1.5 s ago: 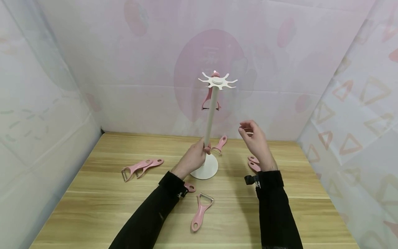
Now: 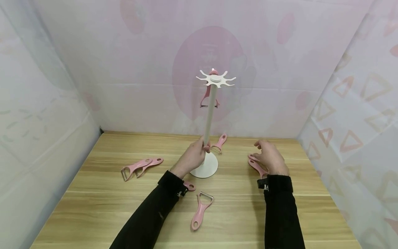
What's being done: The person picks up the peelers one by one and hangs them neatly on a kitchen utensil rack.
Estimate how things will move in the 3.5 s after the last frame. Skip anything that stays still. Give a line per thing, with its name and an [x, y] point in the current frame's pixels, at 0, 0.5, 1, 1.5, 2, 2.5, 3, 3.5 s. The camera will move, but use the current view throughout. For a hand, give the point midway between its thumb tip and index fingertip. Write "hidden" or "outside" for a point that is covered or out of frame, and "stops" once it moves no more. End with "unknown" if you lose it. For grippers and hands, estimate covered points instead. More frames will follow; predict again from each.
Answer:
pink peeler: [256, 159] [256, 159] [257, 159] [258, 154] [258, 145] [258, 137] [255, 131] [252, 125]
right hand: [247, 150] [251, 155] [252, 158] [252, 152] [251, 143] [250, 135] [249, 130] [245, 125]

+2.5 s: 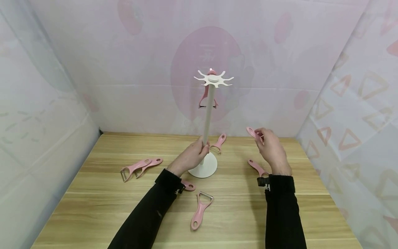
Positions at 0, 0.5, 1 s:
pink peeler: [257, 137] [254, 131] [250, 125]
right hand: [249, 135] [248, 130] [244, 124]

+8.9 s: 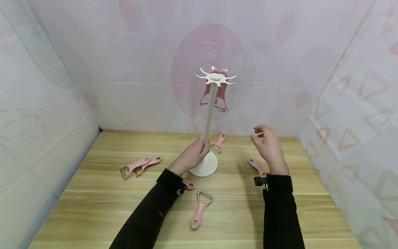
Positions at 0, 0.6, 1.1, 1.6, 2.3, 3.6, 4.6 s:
pink peeler: [259, 167] [259, 167] [259, 167] [259, 167] [257, 165] [257, 147] [256, 133]
right hand: [246, 132] [248, 144] [248, 153] [248, 159] [248, 164] [246, 140] [249, 128]

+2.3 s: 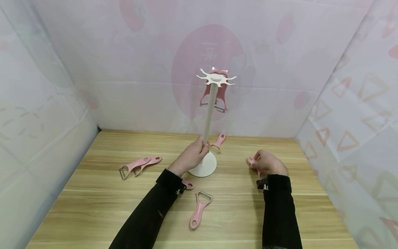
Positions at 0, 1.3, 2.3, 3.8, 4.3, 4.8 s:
pink peeler: [256, 166] [256, 147] [256, 134] [255, 120] [250, 115] [245, 112]
right hand: [247, 164] [245, 141] [248, 128] [248, 118] [243, 113] [239, 110]

